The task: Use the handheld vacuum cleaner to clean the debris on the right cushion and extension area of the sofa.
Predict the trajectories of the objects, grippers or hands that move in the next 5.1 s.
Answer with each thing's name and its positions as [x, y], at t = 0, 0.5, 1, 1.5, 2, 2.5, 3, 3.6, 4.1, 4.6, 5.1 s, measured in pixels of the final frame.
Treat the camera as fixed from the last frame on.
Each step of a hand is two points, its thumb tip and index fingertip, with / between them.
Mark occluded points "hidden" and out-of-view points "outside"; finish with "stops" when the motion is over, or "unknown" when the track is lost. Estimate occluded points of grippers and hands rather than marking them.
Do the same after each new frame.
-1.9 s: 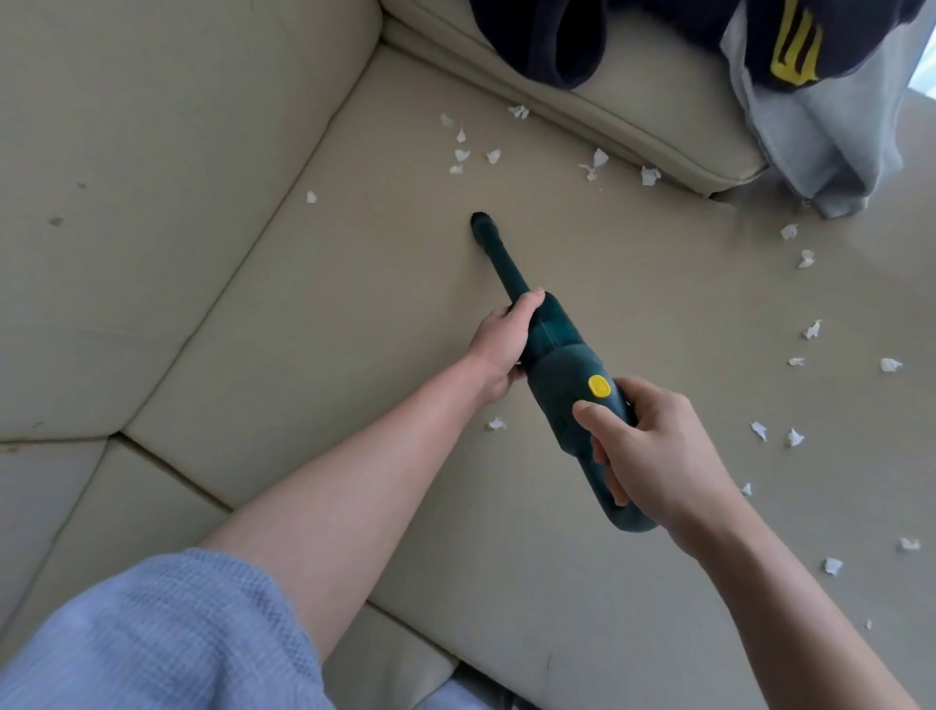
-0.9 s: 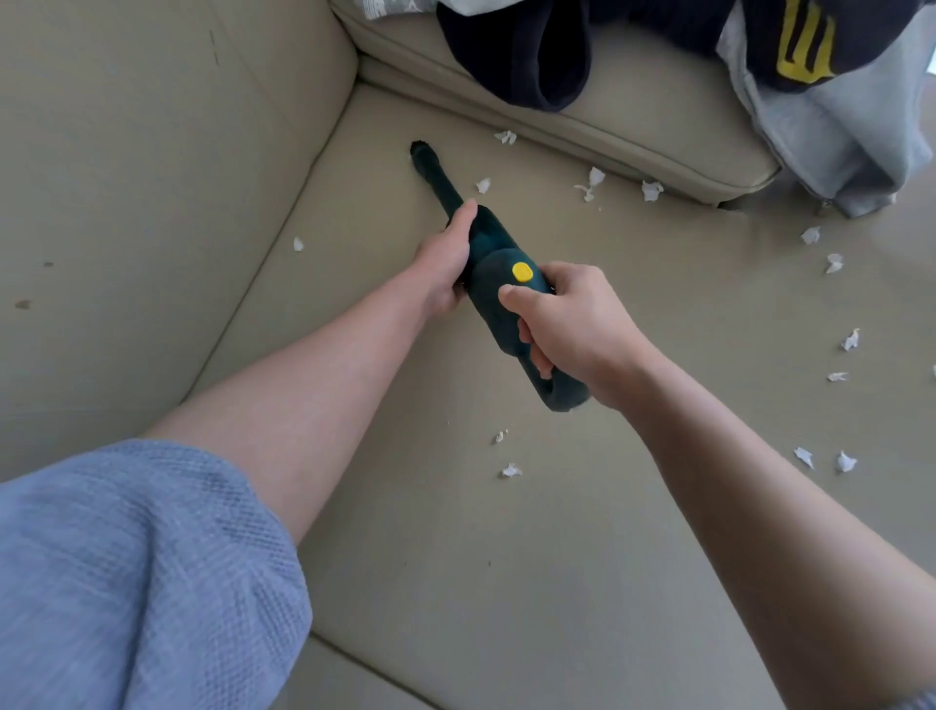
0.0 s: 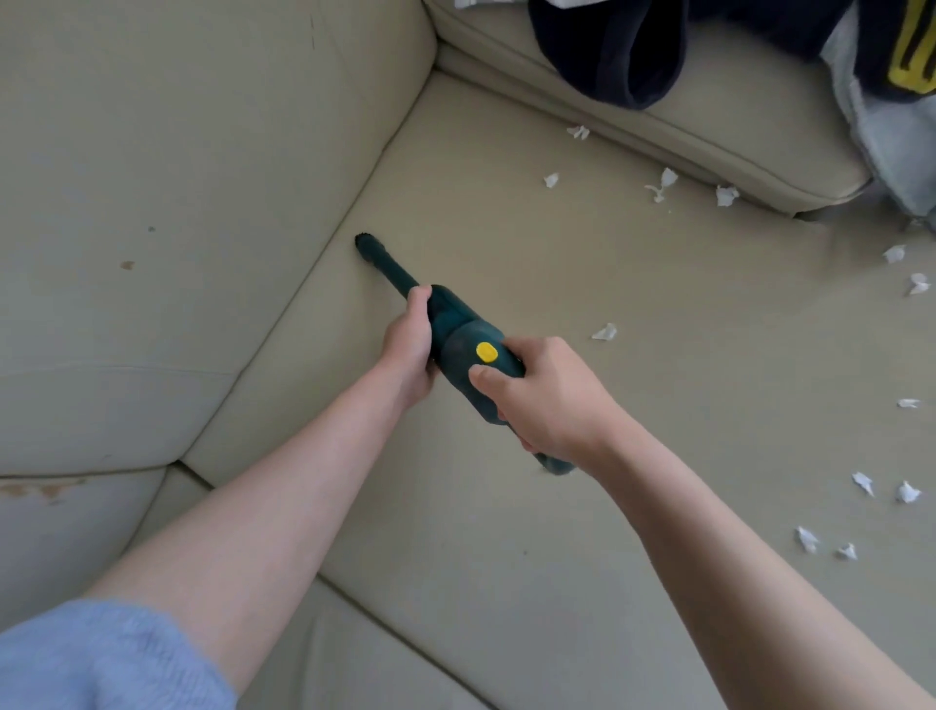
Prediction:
dark green handheld vacuum cleaner: [462, 343] [644, 324] [652, 255] [735, 343] [794, 406] [801, 397] [848, 466] [795, 561] [750, 675] outside outside
left hand: [437, 287]/[454, 309] [629, 254]/[628, 277] [639, 191]/[630, 226] [729, 263]/[714, 288] [786, 318]/[752, 331] [804, 311]/[762, 329] [821, 368]/[801, 388] [730, 446]/[714, 459] [660, 542]/[666, 555] [743, 644]/[731, 646] [869, 698]/[838, 698]
right hand: [484, 368]/[499, 386] [682, 352]/[696, 384] [679, 276]/[686, 303] [770, 384]/[772, 421] [860, 459]/[866, 498] [878, 448]/[864, 477] outside [916, 651]/outside outside outside outside

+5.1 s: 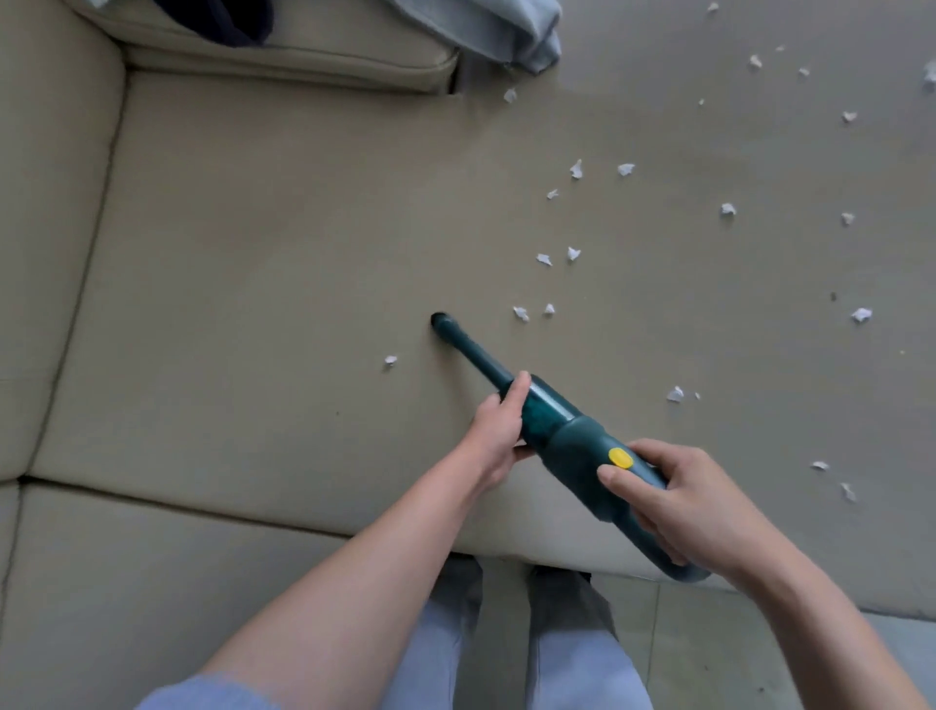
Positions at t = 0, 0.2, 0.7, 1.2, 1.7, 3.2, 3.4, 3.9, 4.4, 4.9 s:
dark green handheld vacuum cleaner: [569, 442] [641, 452] [523, 456] [648, 461] [678, 452] [662, 381] [673, 367] [676, 298] [642, 231] [600, 199]
left hand: [527, 374]/[535, 394] [588, 376]/[583, 396] [470, 403]/[482, 418] [589, 389]/[587, 404] [629, 374]/[623, 392] [624, 313]/[622, 338] [640, 298]/[634, 319] [652, 232]/[645, 257] [626, 168]/[612, 197] [587, 148]/[579, 177]
right hand: [602, 471]/[611, 490] [693, 483]/[688, 496] [556, 470]/[573, 489] [704, 498]/[700, 508] [728, 487]/[730, 503] [709, 395]/[709, 417] [721, 387]/[721, 405] [719, 311]/[716, 330] [689, 253]/[684, 259] [628, 219]/[631, 229]

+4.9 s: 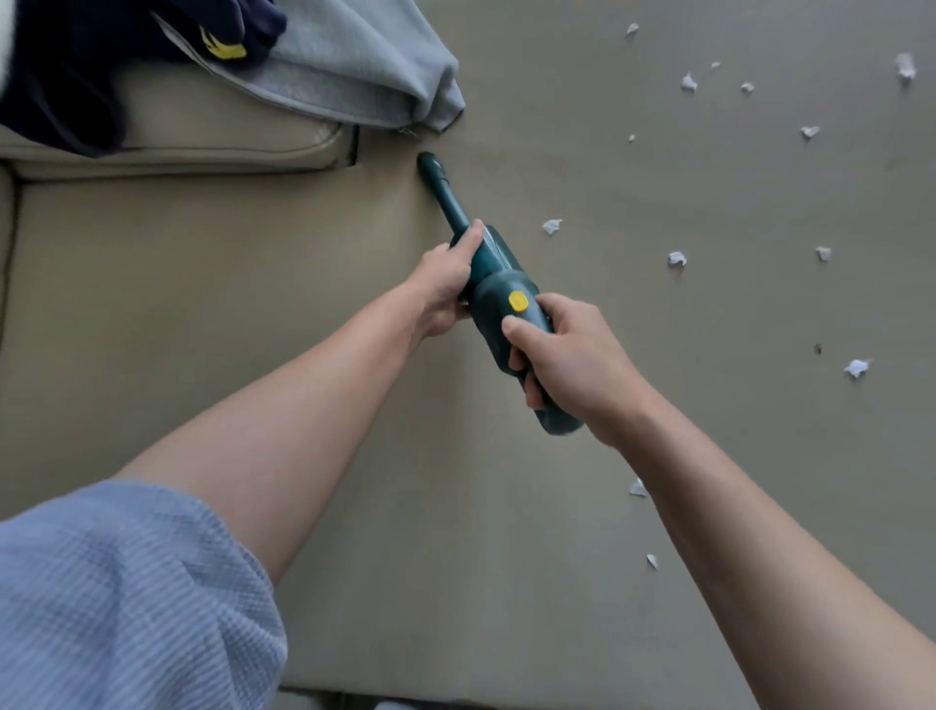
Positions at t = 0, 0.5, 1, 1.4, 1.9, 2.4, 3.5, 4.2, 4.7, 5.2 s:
dark green handheld vacuum cleaner: [499, 288] [658, 386] [743, 409] [832, 449] [835, 414] [757, 250] [813, 242] [859, 217] outside outside
left hand: [486, 222]/[490, 249] [636, 312]/[633, 330] [715, 322]/[708, 341] [795, 355]/[780, 379] [799, 323]/[778, 347] [739, 196]/[693, 215] [792, 206]/[766, 167] [836, 175]/[803, 146] [932, 252]/[897, 212] outside
right hand: [516, 328]/[520, 341] [708, 434]/[699, 446] [815, 464]/[804, 479] [928, 509]/[912, 523] [924, 471]/[915, 478] [812, 282]/[816, 292] [864, 265]/[846, 270] [906, 236]/[894, 248] outside outside

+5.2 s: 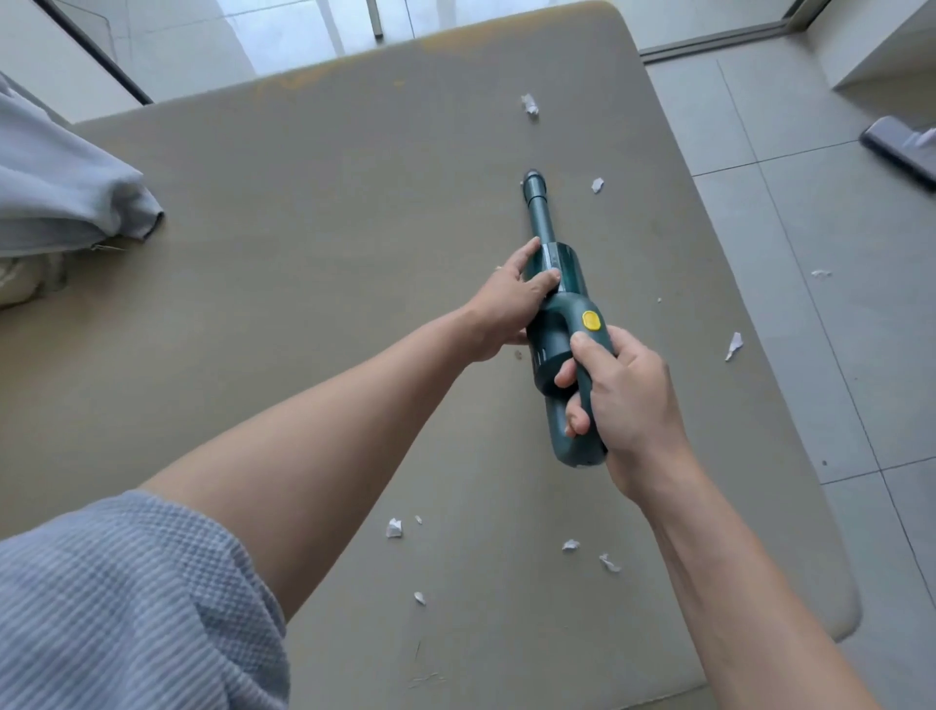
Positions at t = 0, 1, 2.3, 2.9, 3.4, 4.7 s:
dark green handheld vacuum cleaner: [562, 310] [619, 295] [614, 368] [583, 501] [605, 581] [837, 536]
left hand: [555, 271]/[538, 239] [603, 258]/[580, 230] [613, 302]/[608, 321] [579, 398]/[575, 418] [602, 487]/[590, 502] [819, 445]/[789, 453]
right hand: [577, 336]/[563, 346] [636, 321]/[625, 330] [654, 420]/[651, 445] [621, 581]/[607, 591] [632, 659]/[618, 672] [921, 617]/[894, 631]

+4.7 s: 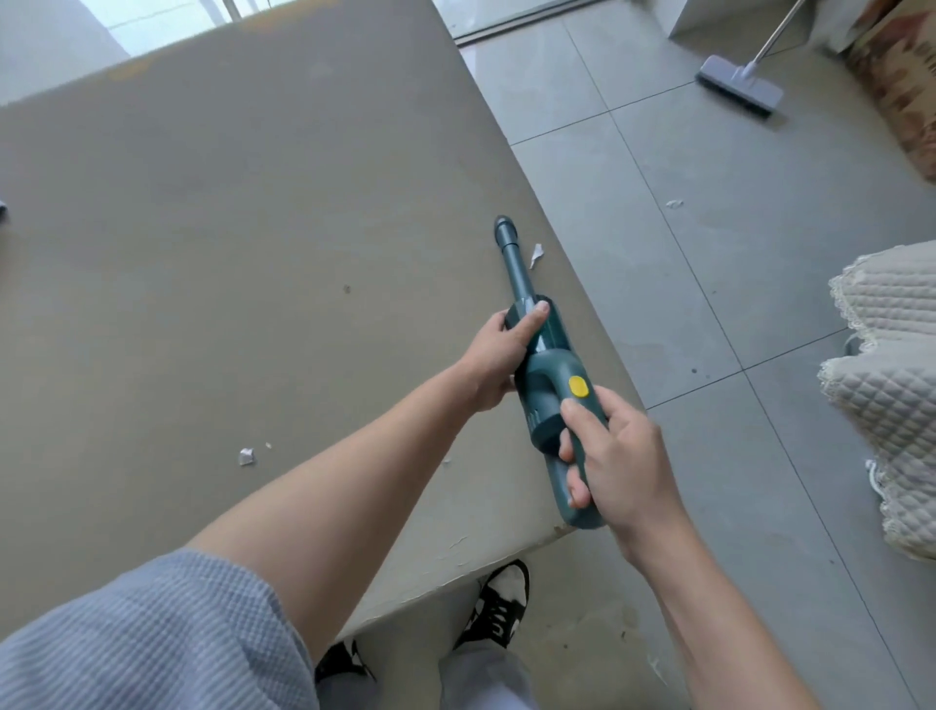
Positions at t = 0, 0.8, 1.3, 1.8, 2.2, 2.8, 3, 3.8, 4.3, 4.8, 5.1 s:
dark green handheld vacuum cleaner: [548, 369] [582, 466] [493, 443] [513, 449] [580, 594] [542, 618] [505, 607] [386, 593] [311, 576] [268, 548] [275, 545]
left hand: [549, 306]/[542, 322] [565, 399]/[560, 409] [482, 371]/[483, 385] [499, 378]/[499, 390] [547, 509]/[551, 518] [505, 536]/[507, 545] [469, 531]/[478, 538] [361, 525]/[377, 529] [291, 517]/[313, 523] [247, 491]/[275, 493] [262, 479]/[284, 488]
right hand: [568, 402]/[559, 419] [624, 506]/[615, 523] [513, 481]/[501, 493] [539, 485]/[530, 502] [633, 644]/[610, 633] [594, 652]/[571, 654] [543, 644]/[525, 646] [390, 622]/[382, 641] [301, 587]/[299, 609] [247, 569]/[255, 589] [250, 567]/[248, 580]

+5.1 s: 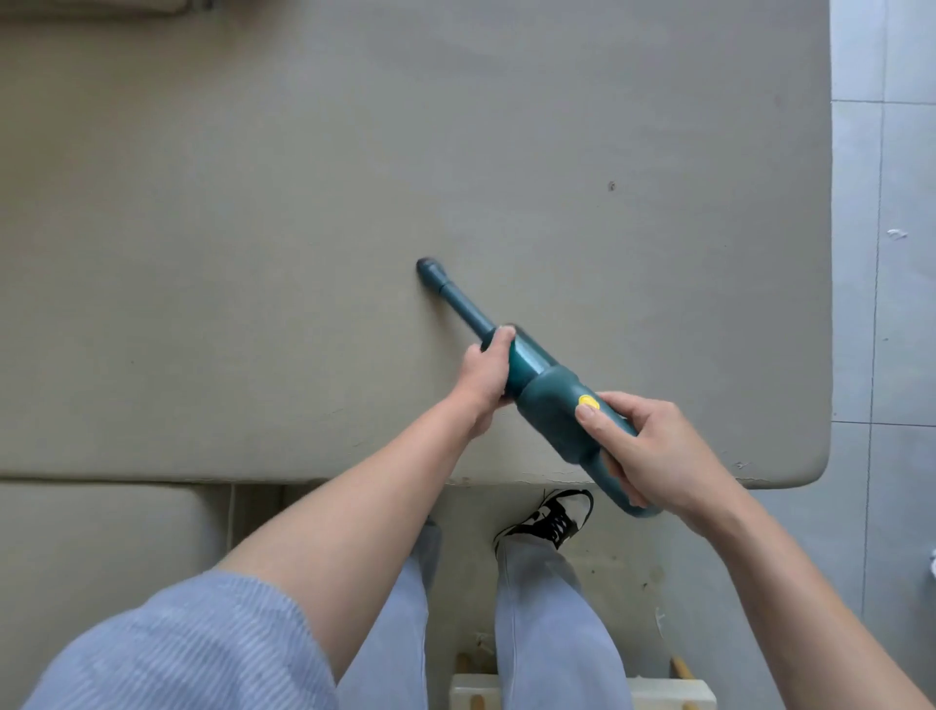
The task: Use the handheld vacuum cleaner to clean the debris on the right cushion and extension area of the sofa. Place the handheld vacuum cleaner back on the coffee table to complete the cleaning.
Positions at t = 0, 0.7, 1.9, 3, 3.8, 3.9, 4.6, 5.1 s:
dark green handheld vacuum cleaner: [544, 389] [556, 392] [594, 487] [634, 496] [218, 709] outside outside outside
left hand: [514, 330]/[517, 345] [516, 327]/[527, 346] [534, 429]/[544, 442] [558, 443]/[572, 451] [154, 708]/[202, 669] outside outside outside
right hand: [583, 399]/[568, 409] [594, 406]/[587, 427] [646, 520]/[645, 533] [682, 501]/[716, 536] outside outside outside outside

